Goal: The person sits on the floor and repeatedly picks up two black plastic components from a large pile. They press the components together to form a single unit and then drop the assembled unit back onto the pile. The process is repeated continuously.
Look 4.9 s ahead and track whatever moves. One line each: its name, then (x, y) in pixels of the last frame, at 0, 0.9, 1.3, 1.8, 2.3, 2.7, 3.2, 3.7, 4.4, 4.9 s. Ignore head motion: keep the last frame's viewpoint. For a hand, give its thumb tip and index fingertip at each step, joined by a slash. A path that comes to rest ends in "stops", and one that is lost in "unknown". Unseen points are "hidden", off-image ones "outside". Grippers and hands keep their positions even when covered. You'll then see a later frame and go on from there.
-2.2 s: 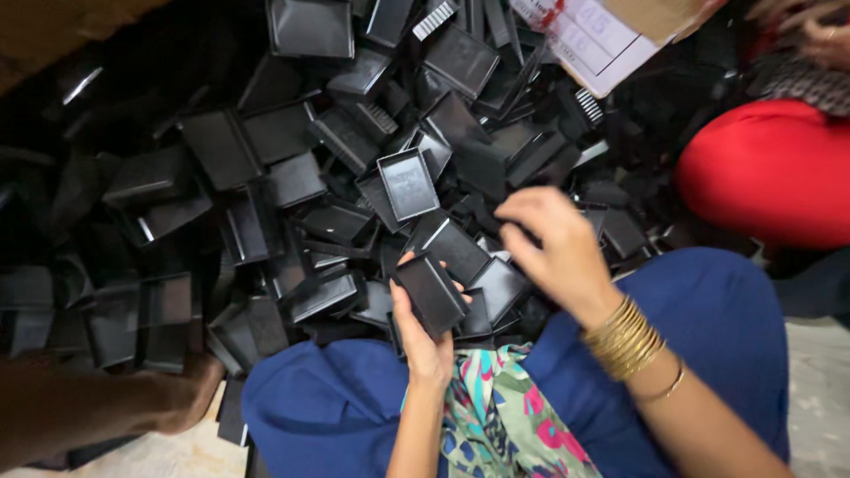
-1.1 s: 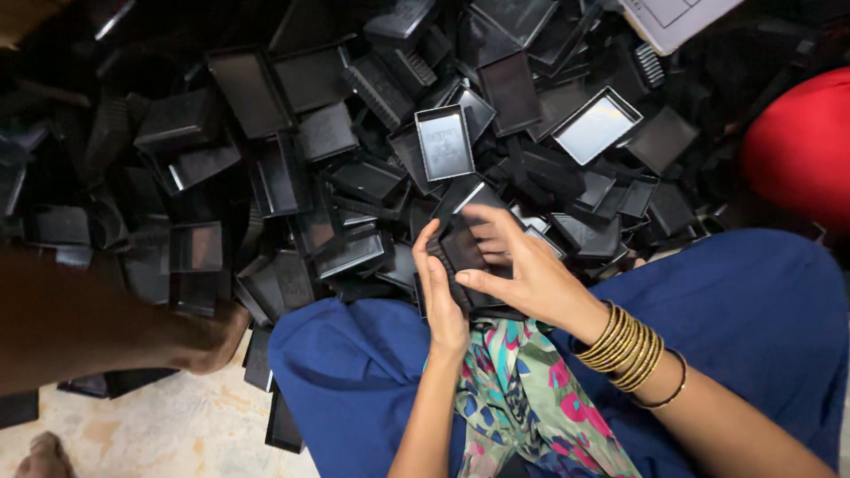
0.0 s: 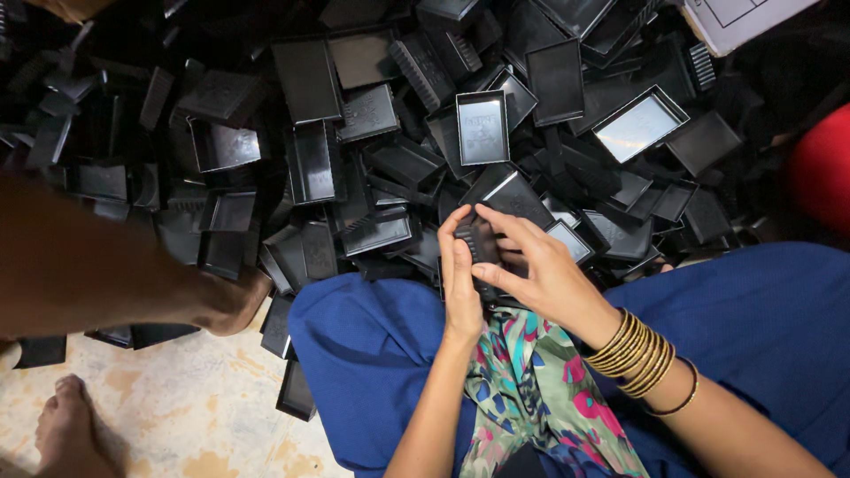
black plastic tray: (467, 250) (463, 276) hidden hidden hidden hidden hidden hidden hidden hidden
black plastic lid: (482, 246) (465, 286) hidden hidden hidden hidden hidden hidden hidden hidden
black plastic lid: hidden hidden hidden hidden (454, 248) (519, 226) (536, 176) (512, 216) (491, 228) (485, 243)
black plastic tray: hidden hidden hidden hidden hidden hidden (499, 244) (494, 254) (474, 245) (471, 250)
left hand: (452, 241)/(466, 210) (389, 245)/(419, 255) (342, 245)/(343, 237) (379, 252)/(370, 218) (433, 256)/(435, 239) (442, 229)/(446, 175) (430, 227)/(437, 233) (466, 233)/(477, 195) (446, 228)/(453, 185) (443, 231)/(453, 188)
right hand: (478, 274)/(482, 207) (507, 289)/(502, 260) unknown

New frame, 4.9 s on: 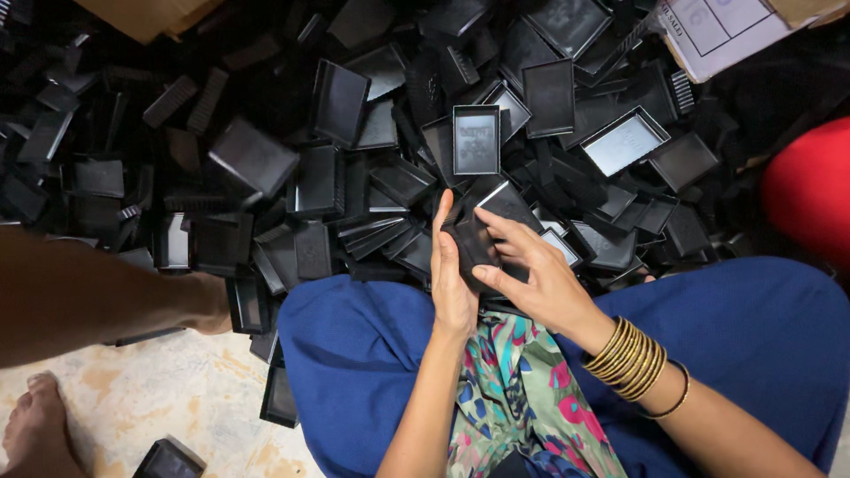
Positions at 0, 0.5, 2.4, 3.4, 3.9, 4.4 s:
black plastic tray: hidden hidden hidden (342, 260) (351, 259) (381, 251)
black plastic lid: hidden hidden hidden (380, 179) (381, 182) (416, 199)
left hand: (437, 233)/(448, 193) (445, 238)/(449, 196) (368, 247)/(351, 195) (271, 270)/(308, 223) (295, 262)/(319, 224) (324, 242)/(352, 204)
right hand: (477, 274)/(480, 209) (475, 283)/(478, 214) (718, 76)/(717, 66) (365, 221)/(367, 176) (374, 216)/(376, 177) (431, 224)/(445, 201)

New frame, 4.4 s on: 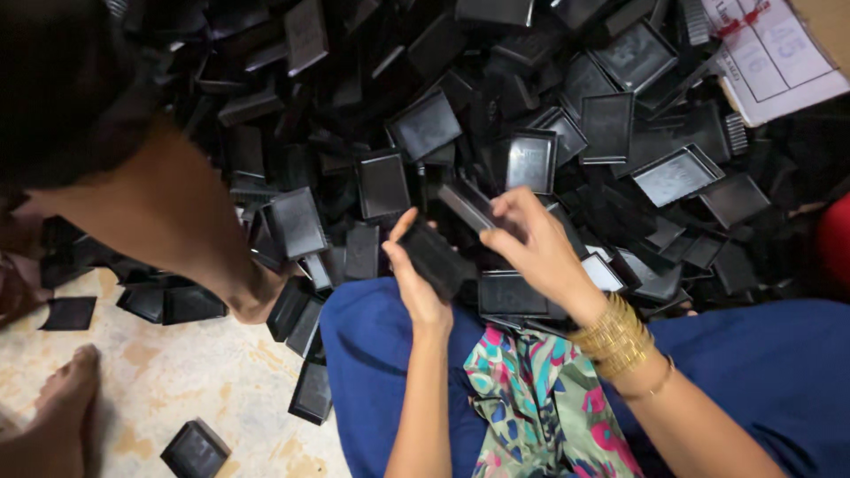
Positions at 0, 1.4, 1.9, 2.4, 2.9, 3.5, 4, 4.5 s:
black plastic tray: (434, 259) (467, 298) hidden hidden hidden hidden hidden hidden
black plastic lid: (474, 212) (475, 293) hidden hidden hidden hidden hidden hidden
black plastic tray: (382, 185) (382, 185) (382, 185) (382, 185) (388, 221) (437, 219) (451, 232) (494, 246)
black plastic lid: (560, 234) (560, 234) (560, 234) (560, 234) (560, 234) (569, 228) (574, 221) (517, 241)
left hand: (383, 245)/(409, 212) (387, 261)/(439, 277) (388, 247)/(410, 238) (420, 218)/(378, 202) (350, 240)/(370, 225) (436, 234)/(403, 207) (470, 248)/(420, 205) (489, 245)/(483, 199)
right hand: (486, 238)/(500, 217) (498, 316)/(496, 282) unknown

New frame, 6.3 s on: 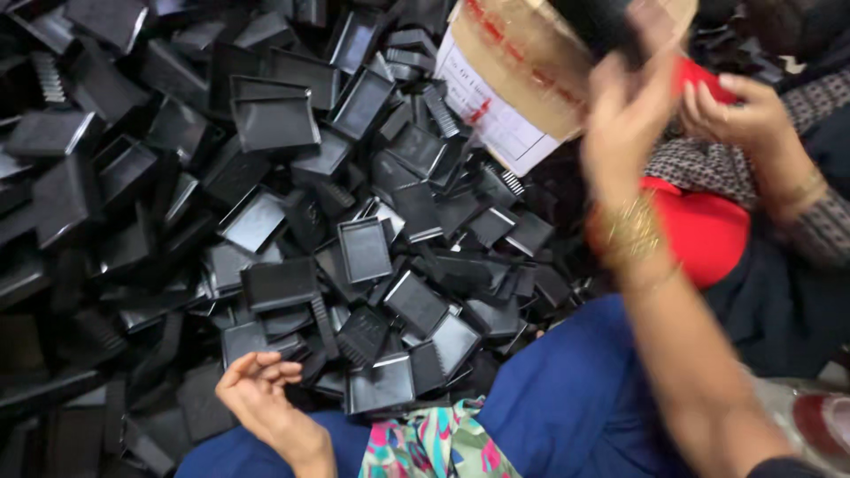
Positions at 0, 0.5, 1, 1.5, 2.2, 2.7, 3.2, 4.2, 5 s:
black plastic tray: hidden hidden hidden (349, 343) (357, 356) (315, 367) (200, 434) (350, 375) (346, 365)
black plastic lid: (279, 283) (279, 283) (279, 283) (328, 301) (362, 323) (417, 248) hidden hidden hidden
black plastic lid: hidden hidden hidden hidden hidden hidden (335, 342) (370, 349) (360, 361)
left hand: (253, 377)/(253, 356) (206, 388)/(199, 383) (276, 376)/(258, 353) (367, 346)/(343, 330) (328, 345)/(335, 309) (264, 366)/(288, 323) outside/(136, 419) (304, 356)/(336, 317) (310, 353)/(335, 320)

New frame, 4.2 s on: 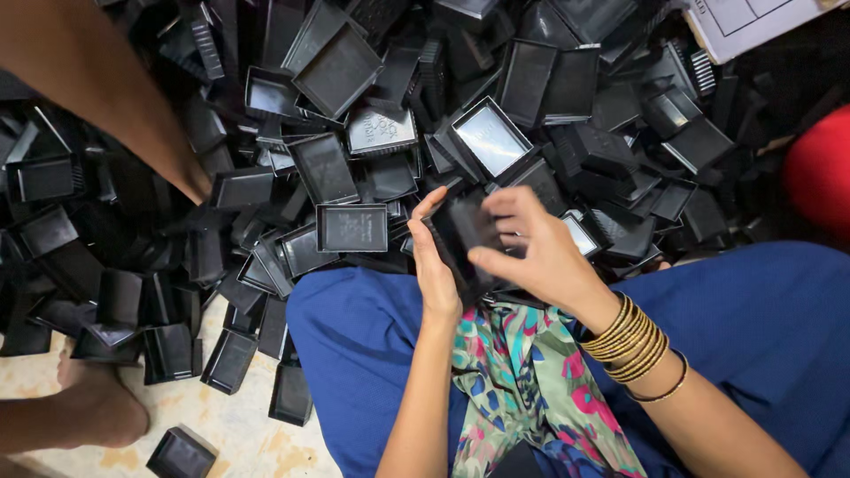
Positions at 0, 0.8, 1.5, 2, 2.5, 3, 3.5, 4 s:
black plastic tray: (449, 252) (448, 242) (433, 276) hidden hidden hidden hidden hidden
black plastic lid: (475, 232) (463, 241) (438, 285) hidden hidden hidden hidden hidden
black plastic tray: hidden hidden hidden hidden hidden hidden (316, 160) (438, 204)
black plastic lid: hidden hidden hidden hidden hidden hidden (558, 204) (535, 214)
left hand: (410, 222)/(445, 193) (416, 221)/(443, 195) (355, 238)/(401, 265) (341, 234)/(357, 212) (312, 234)/(317, 224) (388, 238)/(357, 195) (344, 167)/(275, 140) (413, 212)/(405, 168)
right hand: (473, 260)/(489, 203) (454, 275)/(454, 201) (454, 299)/(450, 268) outside unknown

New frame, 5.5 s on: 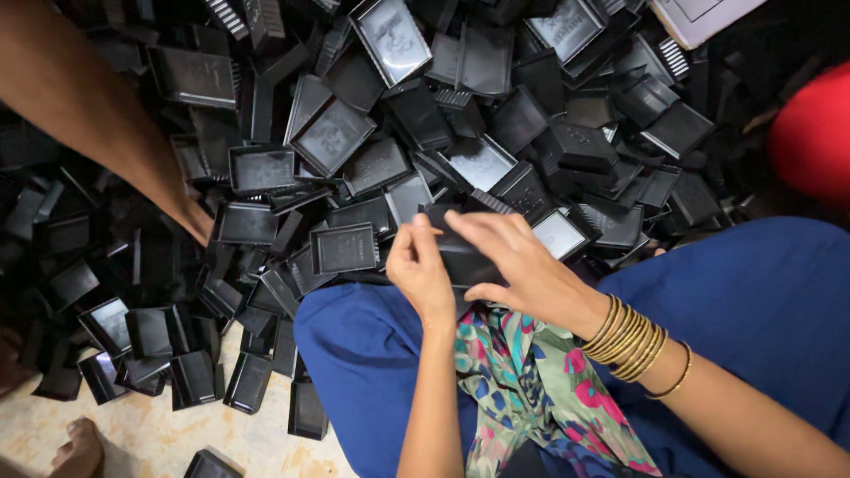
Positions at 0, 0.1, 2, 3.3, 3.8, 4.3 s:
black plastic tray: (458, 255) (442, 263) outside hidden hidden hidden
black plastic lid: (467, 244) (448, 249) hidden hidden hidden hidden
black plastic tray: hidden hidden (478, 238) (392, 240) (426, 249) (433, 252)
black plastic lid: hidden hidden hidden hidden (493, 40) (453, 233)
left hand: (411, 221)/(432, 234) (391, 234)/(420, 243) outside (372, 251)/(349, 185) (394, 230)/(405, 201) (433, 229)/(426, 200)
right hand: (473, 294)/(456, 214) (469, 283)/(462, 231) (508, 243)/(491, 227) (426, 236)/(418, 211) (516, 65)/(516, 48) (462, 259)/(465, 216)

